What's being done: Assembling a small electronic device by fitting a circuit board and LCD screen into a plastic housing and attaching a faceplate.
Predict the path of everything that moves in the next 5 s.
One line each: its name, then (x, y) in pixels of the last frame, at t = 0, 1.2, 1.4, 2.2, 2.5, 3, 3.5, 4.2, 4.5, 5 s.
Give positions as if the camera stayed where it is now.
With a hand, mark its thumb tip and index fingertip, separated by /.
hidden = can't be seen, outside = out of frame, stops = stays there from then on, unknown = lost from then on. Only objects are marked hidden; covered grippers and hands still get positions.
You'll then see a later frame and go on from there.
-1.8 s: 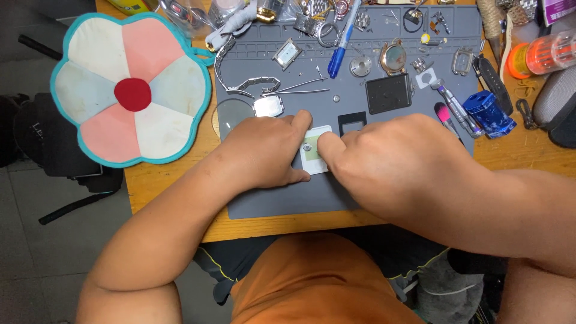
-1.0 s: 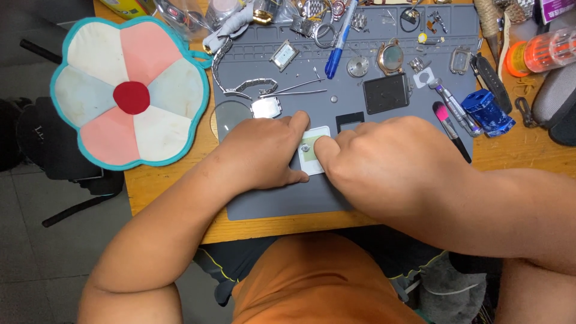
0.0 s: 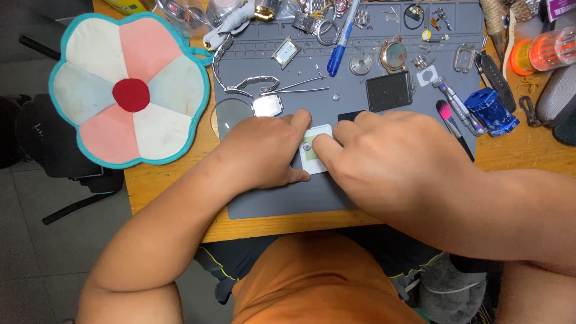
dark gray precision screwdriver: hidden (467, 71) (459, 73) (440, 70) (443, 69) (428, 94) (402, 97) (398, 103) stops
left hand: (306, 181)/(292, 138) (307, 178)/(295, 138) (308, 171)/(300, 128) (309, 168)/(302, 126) (310, 169)/(303, 126) (313, 88)/(332, 81) (322, 95)/(340, 108) (325, 98)/(332, 110) (324, 97)/(329, 108) (320, 94)/(331, 100)
right hand: (358, 156)/(356, 167) (460, 79)/(472, 67) (462, 72)/(469, 67) (445, 71)/(449, 66) (448, 71)/(452, 66) (444, 91)/(448, 82) (412, 95)/(416, 86) (408, 103)/(415, 94) (407, 99)/(410, 98) (412, 90)/(408, 111)

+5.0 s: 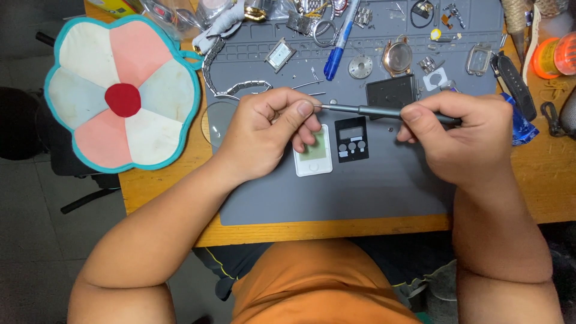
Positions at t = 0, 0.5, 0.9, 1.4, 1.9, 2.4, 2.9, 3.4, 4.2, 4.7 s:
dark gray precision screwdriver: (390, 112) (391, 119) (390, 124) (392, 118) (390, 121) (416, 114) (360, 134) (352, 134) (345, 137) (341, 137)
left hand: (307, 106)/(320, 112) (307, 106)/(323, 109) (309, 109)/(324, 111) (305, 107)/(320, 109) (314, 121)/(326, 99) (312, 151)/(281, 157) (319, 190)/(316, 152) (305, 179)/(316, 152) stops
right hand: (409, 101)/(404, 125) (408, 113)/(409, 126) (408, 121)/(409, 132) (408, 127)/(417, 110) (407, 125)/(413, 116) (420, 117)/(434, 108) (357, 146)/(362, 127) (347, 147)/(350, 125) (334, 150)/(344, 127) (331, 150)/(339, 128)

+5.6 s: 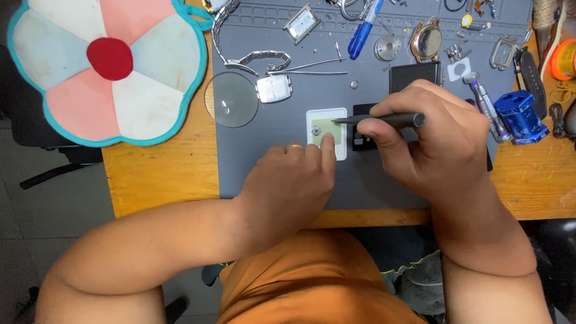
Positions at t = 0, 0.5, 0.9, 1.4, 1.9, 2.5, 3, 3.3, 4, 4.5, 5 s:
dark gray precision screwdriver: (376, 120) (382, 122) (388, 114) (377, 120) (358, 120) (356, 124) (352, 125) (347, 125) (360, 131) (350, 127) (349, 129)
left hand: (312, 168)/(331, 139) (313, 165)/(329, 141) (307, 164)/(319, 156) (308, 165)/(318, 154) (307, 159)/(313, 157) (314, 174)/(312, 147) (314, 174)/(302, 129) (315, 174)/(301, 130) (315, 174)/(301, 128) (315, 173)/(301, 129) (313, 175)/(314, 128)
right hand: (364, 131)/(377, 111) (359, 127)/(388, 120) (378, 118)/(415, 110) (374, 131)/(411, 103) (369, 131)/(400, 108) (366, 132)/(394, 111) (359, 129)/(403, 110) (358, 129)/(401, 117) (358, 146)/(401, 123) (363, 134)/(402, 119) (385, 136)/(387, 127)

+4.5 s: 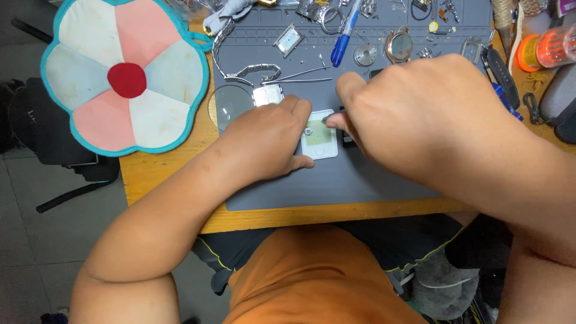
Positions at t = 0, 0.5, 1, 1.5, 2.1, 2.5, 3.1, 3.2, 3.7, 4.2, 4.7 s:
left hand: (312, 166)/(296, 126) (310, 167)/(307, 124) (311, 165)/(315, 122) (312, 164)/(321, 120) (312, 163)/(318, 122) (312, 163)/(322, 118) (311, 164)/(321, 118) (312, 164)/(317, 123) (312, 165)/(312, 111) stops
right hand: (346, 120)/(378, 105) (365, 120)/(366, 112) (359, 127)/(366, 120) (362, 126)/(370, 123) (337, 120)/(376, 112) (341, 120)/(368, 115) (379, 122)/(369, 118) (373, 118)/(369, 115) (346, 119)/(371, 111) (337, 120)/(375, 108) (341, 117)/(378, 110)

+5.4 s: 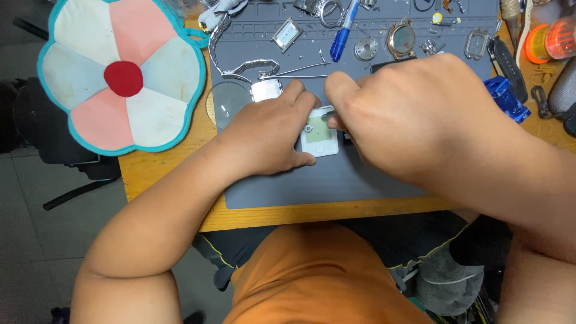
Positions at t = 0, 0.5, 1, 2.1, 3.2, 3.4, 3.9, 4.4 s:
dark gray precision screwdriver: (329, 114) (332, 113) (333, 111) (334, 114) (453, 54) (459, 49) (447, 52) (449, 52)
left hand: (312, 164)/(304, 118) (313, 164)/(307, 116) (313, 164)/(309, 115) (303, 154)/(316, 131) (320, 153)/(307, 139) (335, 136)/(312, 127) (336, 112)/(319, 108) (335, 113)/(321, 105)
right hand: (338, 115)/(369, 101) (337, 118)/(374, 102) (337, 118)/(379, 102) (346, 117)/(372, 97) (460, 56)/(476, 59) (472, 44)/(475, 51) (458, 48)/(463, 54) (460, 46)/(468, 52)

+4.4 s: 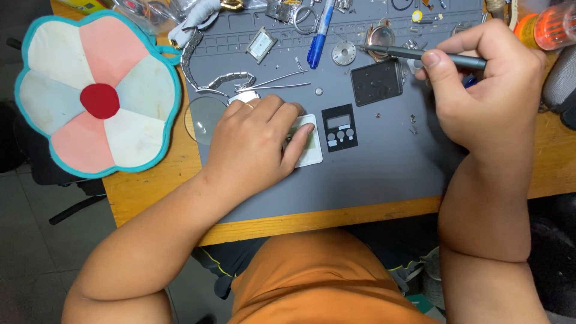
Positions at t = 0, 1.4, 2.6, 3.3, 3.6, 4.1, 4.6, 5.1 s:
dark gray precision screwdriver: (421, 56) (385, 83) (385, 94) (376, 99) (375, 102) (370, 95) (382, 87) (348, 125)
left hand: (308, 125)/(295, 117) (284, 88)/(282, 104) (269, 75)/(273, 107) (282, 88)/(294, 89) (284, 87)/(293, 89) (280, 86)/(287, 88) (274, 105)/(266, 131) (285, 180)/(259, 133)
right hand: (432, 49)/(440, 55) (409, 69)/(416, 75) (404, 88)/(414, 85) (395, 99)/(405, 91) (388, 101)/(400, 96) (388, 89)/(388, 93) (400, 79)/(409, 85) (326, 130)/(352, 119)

